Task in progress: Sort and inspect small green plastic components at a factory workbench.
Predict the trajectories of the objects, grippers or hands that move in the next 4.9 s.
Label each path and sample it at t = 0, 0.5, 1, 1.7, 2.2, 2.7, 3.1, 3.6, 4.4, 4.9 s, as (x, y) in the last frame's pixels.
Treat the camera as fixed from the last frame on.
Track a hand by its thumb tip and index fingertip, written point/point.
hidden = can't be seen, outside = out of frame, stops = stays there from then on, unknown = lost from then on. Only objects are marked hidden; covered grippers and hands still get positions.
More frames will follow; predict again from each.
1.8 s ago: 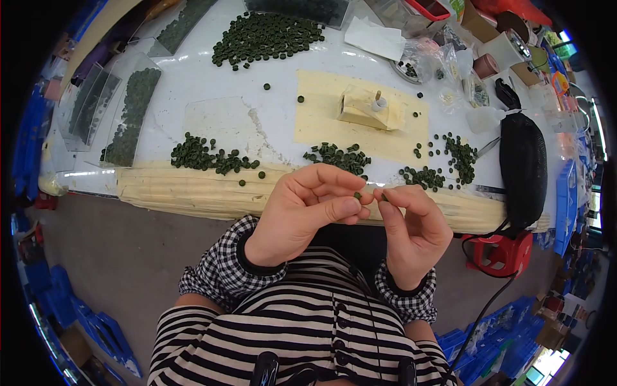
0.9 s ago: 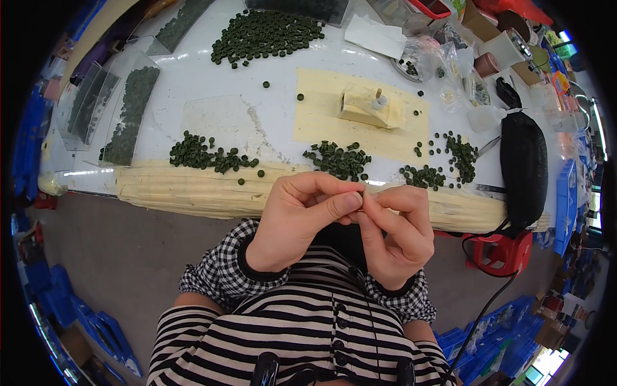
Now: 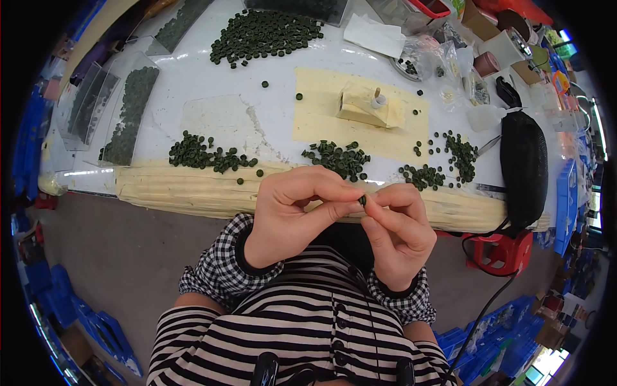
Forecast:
handful of green plastic caps: hidden hidden hidden hidden hidden (192, 104) (238, 126) hidden hidden hidden
small green plastic cap: hidden hidden hidden hidden hidden hidden (229, 103) hidden hidden (366, 198)
small green plastic disc: hidden hidden hidden hidden hidden hidden hidden (395, 181) (380, 191) (371, 200)
left hand: (346, 206)/(359, 195) (348, 204)/(357, 190) (315, 163)/(324, 147) (247, 180)/(260, 158) (226, 144)/(235, 125) (176, 109)/(192, 87) (218, 101)/(234, 94) (323, 159)/(344, 149) (350, 192)/(364, 187) (356, 207)/(366, 188)
right hand: (360, 219)/(364, 202) (360, 215)/(364, 197) (406, 178)/(413, 167) (403, 171)/(409, 167) (403, 174)/(408, 170) (400, 173)/(405, 169) (401, 174)/(407, 170) (393, 189)/(396, 175) (379, 200)/(381, 189) (368, 207)/(374, 197)

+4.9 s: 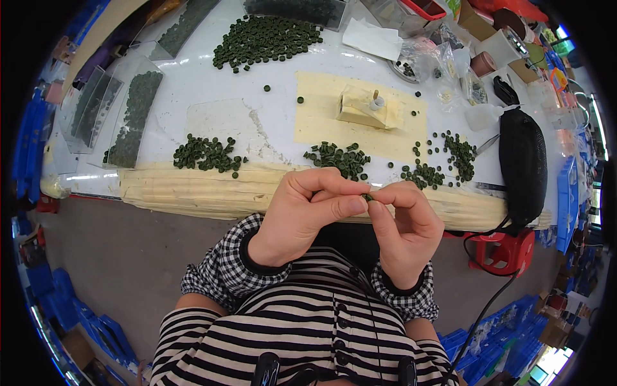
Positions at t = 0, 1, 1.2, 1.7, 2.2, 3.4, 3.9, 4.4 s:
small green plastic disc: (371, 199) (370, 189) (369, 190) (368, 186) (370, 188) (367, 190) (368, 189) hidden
left hand: (357, 206)/(366, 187) (359, 198)/(365, 176) (357, 201)/(364, 180) (356, 198)/(363, 179) (355, 199)/(363, 178) (353, 198)/(363, 179) (353, 195)/(363, 178) (325, 158)/(329, 148)
right hand: (368, 206)/(375, 197) (371, 206)/(375, 186) (368, 207)/(372, 187) (366, 209)/(370, 187) (368, 208)/(373, 187) (373, 207)/(370, 189) (368, 208)/(370, 188) (399, 171)/(401, 165)

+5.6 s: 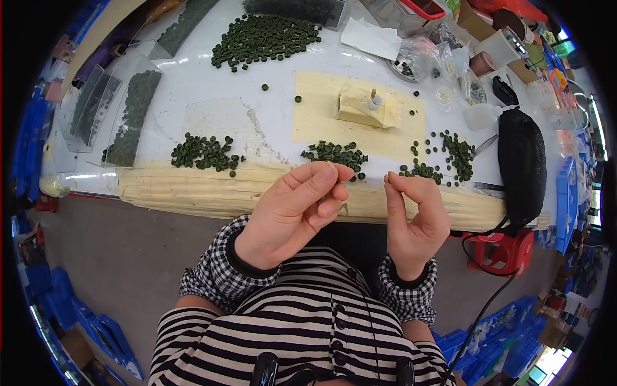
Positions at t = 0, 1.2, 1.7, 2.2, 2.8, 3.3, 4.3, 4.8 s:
small green plastic disc: (387, 179) (368, 192) (368, 191) (370, 191) (371, 191) (367, 192) (366, 195) (363, 191)
left hand: (322, 168)/(350, 167) (351, 185)/(366, 189) (350, 180)/(367, 185) (353, 185)/(364, 181) (357, 200)/(365, 179) (352, 199)/(363, 182) (351, 202)/(361, 185) (349, 198)/(357, 184)
right hand: (390, 185)/(394, 176) (363, 201)/(373, 193) (365, 197)/(374, 191) (356, 204)/(365, 193) (364, 206)/(374, 192) (362, 208)/(367, 192) stops

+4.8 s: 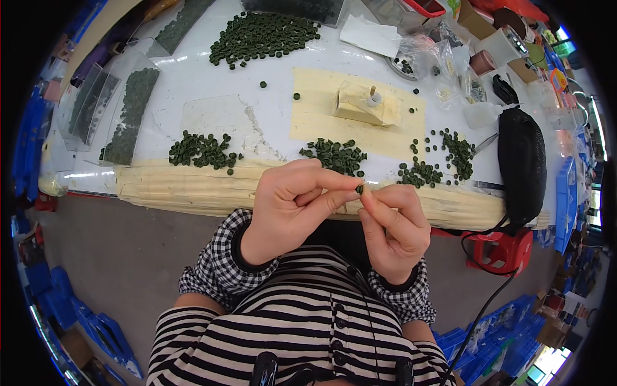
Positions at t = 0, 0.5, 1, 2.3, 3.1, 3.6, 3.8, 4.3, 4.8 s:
small green plastic cap: hidden hidden hidden (352, 182) (363, 189) (369, 194) stops
left hand: (347, 196)/(355, 182) (313, 154)/(321, 136) (280, 133)/(307, 133) (339, 180)/(359, 170) (356, 200)/(363, 189) stops
right hand: (363, 208)/(363, 191) (411, 172)/(415, 165) (404, 170)/(410, 166) (390, 199)/(395, 188) (380, 194)/(378, 186) (370, 201)/(376, 190) (369, 205)/(375, 191) (367, 210)/(374, 194) (364, 215)/(369, 196)

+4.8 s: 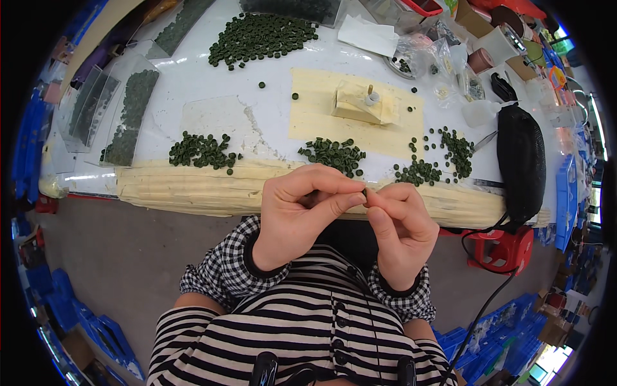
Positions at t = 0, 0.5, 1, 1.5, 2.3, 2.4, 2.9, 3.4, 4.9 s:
small green plastic cap: (364, 193) (367, 192) (367, 197) (364, 195) (356, 206) (353, 204) hidden hidden hidden
small green plastic disc: (370, 192) (371, 192) (370, 197) (367, 195) (360, 206) (356, 204) hidden hidden hidden
left hand: (354, 201)/(357, 185) (355, 203)/(361, 185) (355, 203)/(363, 187) (351, 201)/(360, 187) (345, 214)/(351, 199) (343, 213)/(348, 198) (321, 159)/(327, 142) (285, 144)/(313, 132) (353, 185)/(366, 169)
right hand: (363, 213)/(368, 194) (367, 209)/(375, 191) (364, 214)/(370, 195) (362, 215)/(369, 195) (353, 227)/(360, 207) (351, 226)/(359, 206) (404, 172)/(410, 168) (391, 171)/(399, 169) (388, 197)/(390, 182)

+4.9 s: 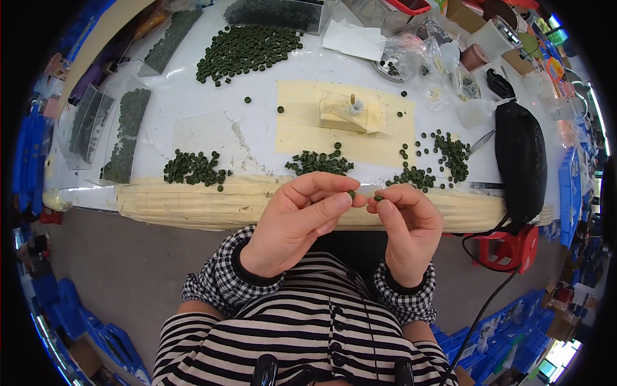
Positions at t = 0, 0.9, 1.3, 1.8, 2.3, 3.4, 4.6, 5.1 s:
small green plastic disc: (379, 198) (363, 200) (356, 196) (358, 204) (360, 203) (351, 191) hidden hidden
left hand: (339, 198)/(353, 181) (349, 212)/(354, 196) (344, 204)/(348, 187) (343, 208)/(352, 197) (345, 210)/(352, 197) (335, 199)/(339, 185) (304, 168)/(337, 160) (325, 194)/(349, 189)
right hand: (377, 208)/(378, 193) (363, 212)/(367, 199) (360, 218)/(362, 198) (363, 218)/(362, 198) (362, 221)/(364, 201) (373, 205)/(376, 186) (399, 185)/(405, 185) (374, 202)/(381, 194)

